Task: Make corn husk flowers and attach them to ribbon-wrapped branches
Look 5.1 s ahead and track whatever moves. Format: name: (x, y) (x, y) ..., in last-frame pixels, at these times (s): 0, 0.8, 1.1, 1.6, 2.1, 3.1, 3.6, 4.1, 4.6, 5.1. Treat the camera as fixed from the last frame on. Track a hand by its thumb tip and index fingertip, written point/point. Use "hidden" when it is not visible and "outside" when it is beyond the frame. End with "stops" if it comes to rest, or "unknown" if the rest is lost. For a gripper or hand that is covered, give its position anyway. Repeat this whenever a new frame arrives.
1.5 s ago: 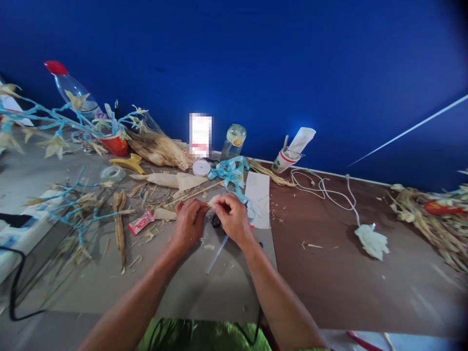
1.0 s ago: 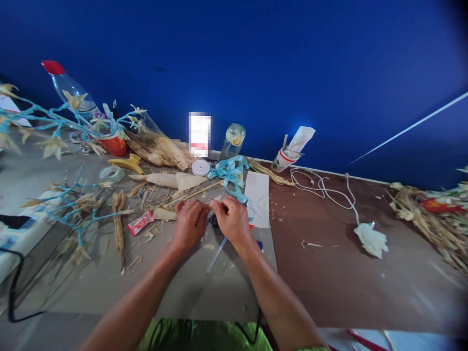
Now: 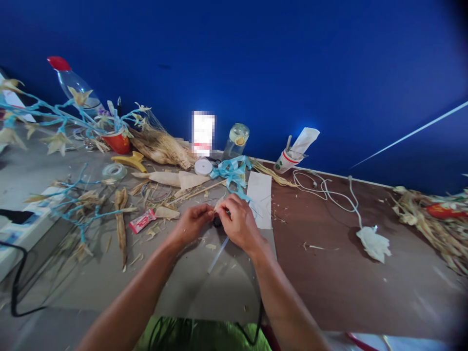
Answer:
small corn husk petal: (215, 209) (216, 211) (216, 211) (213, 210) (216, 206) (212, 205) (212, 203) (211, 196) (214, 198) (217, 199)
left hand: (217, 213)/(215, 218) (219, 214)/(215, 223) (220, 215)/(216, 223) (215, 220)/(215, 223) (220, 216)/(220, 217) (211, 208)/(212, 215) (206, 206)/(208, 211) (203, 204)/(207, 200) (208, 207)/(213, 203) (212, 210)/(217, 206)
right hand: (220, 207)/(218, 213) (222, 211)/(215, 214) (221, 211)/(215, 214) (217, 215)/(212, 218) (219, 208)/(216, 210) (220, 206)/(212, 204) (222, 201)/(222, 194) (220, 203)/(219, 198) (218, 205)/(219, 200) (218, 198)/(226, 216)

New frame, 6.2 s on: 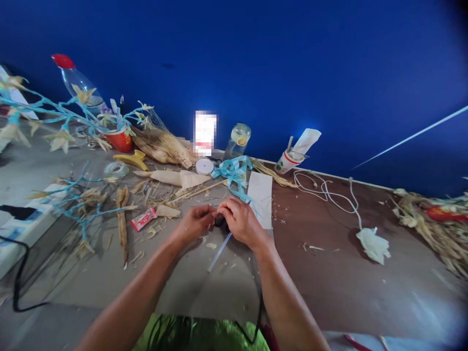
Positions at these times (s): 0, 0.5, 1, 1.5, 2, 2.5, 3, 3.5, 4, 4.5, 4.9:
blue hot glue gun: (249, 210) (249, 210) (249, 210) (249, 210) (249, 210) (249, 210) (243, 223) (253, 220) (265, 217) (253, 214) (251, 213)
small corn husk petal: (217, 210) (219, 211) (217, 208) (217, 210) (216, 208) (216, 202) (213, 197) (209, 193) (210, 192) (213, 192) (214, 193)
narrow corn husk piece: hidden hidden hidden hidden hidden hidden hidden hidden (252, 199) (238, 201) (236, 201)
left hand: (221, 214)/(216, 221) (220, 213)/(218, 222) (222, 212)/(217, 218) (220, 213)/(217, 220) (221, 213)/(217, 219) (216, 208)/(214, 214) (212, 206)/(210, 207) (210, 202)/(209, 205) stops
right hand: (222, 209)/(219, 215) (223, 209)/(222, 215) (221, 209)/(220, 213) (221, 210)/(220, 216) (221, 210)/(218, 213) (234, 210)/(231, 205) (246, 239)/(247, 224) (255, 233)/(254, 221) (257, 224)/(243, 220) (245, 218)/(238, 227) (242, 218)/(241, 231)

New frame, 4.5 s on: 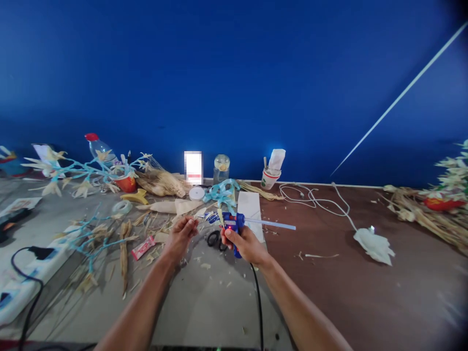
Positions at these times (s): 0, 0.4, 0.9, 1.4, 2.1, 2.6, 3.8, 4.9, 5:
right hand: (225, 229)/(224, 240) (224, 230)/(228, 244) (223, 231)/(231, 246) (224, 230)/(228, 246) (223, 231)/(230, 247) (223, 233)/(229, 246) (224, 234)/(226, 241) (225, 233)/(231, 244) (225, 234)/(232, 245)

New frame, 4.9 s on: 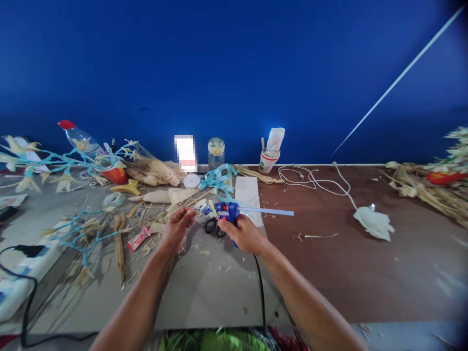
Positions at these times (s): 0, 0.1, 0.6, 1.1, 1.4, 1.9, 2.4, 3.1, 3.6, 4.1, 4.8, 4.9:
blue hot glue gun: (227, 212) (227, 212) (227, 212) (227, 211) (227, 211) (228, 212) (227, 212) (229, 212) (227, 213) (228, 212) (235, 210) (238, 207)
narrow corn husk piece: (212, 207) (212, 207) (212, 207) (212, 207) (213, 206) (214, 206) (214, 207) (215, 206) (213, 208) (215, 207) (221, 200) (226, 198)
right hand: (220, 221)/(228, 232) (220, 221)/(228, 233) (220, 222)/(226, 232) (220, 222)/(225, 230) (221, 220)/(226, 231) (221, 221)/(228, 232) (220, 221)/(225, 232) (221, 220)/(219, 227) (220, 222)/(226, 234) (221, 221)/(229, 234) (229, 214)/(224, 225) (229, 212)/(227, 219)

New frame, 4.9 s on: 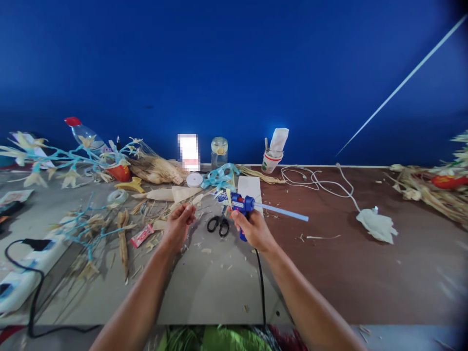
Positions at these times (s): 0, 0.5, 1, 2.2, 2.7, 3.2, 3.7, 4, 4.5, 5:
blue hot glue gun: (241, 206) (237, 209) (241, 217) stops
small corn husk petal: (197, 199) (190, 198) (190, 198) (200, 201) (200, 202) (201, 203) (203, 209) (202, 210) (202, 205) (203, 204)
left hand: (193, 206)/(193, 211) (190, 205)/(190, 210) (192, 208)/(192, 211) (198, 211)/(199, 215) (199, 212)/(200, 215) (199, 212)/(200, 216) (202, 213)/(204, 218) (198, 212)/(203, 218) (198, 212)/(199, 215) (199, 213)/(199, 220)
right hand: (233, 211)/(230, 218) (238, 219)/(243, 210) (246, 229)/(250, 219) (203, 206)/(202, 211) (204, 206)/(204, 207) (204, 205)/(205, 211) (204, 206)/(206, 211) (204, 207)/(205, 212) (214, 198)/(210, 201) (198, 212)/(202, 215)

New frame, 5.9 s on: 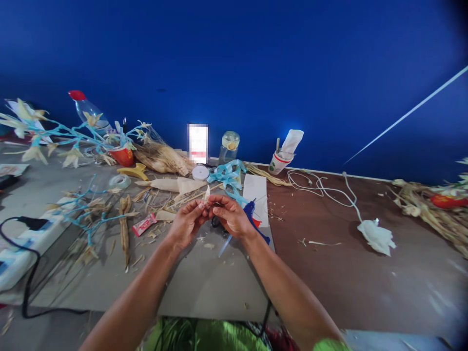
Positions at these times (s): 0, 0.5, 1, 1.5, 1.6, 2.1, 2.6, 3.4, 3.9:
small corn husk petal: (207, 195) (220, 193) (217, 194) (216, 195) (216, 195) (215, 195) (215, 195) (211, 198) (209, 195)

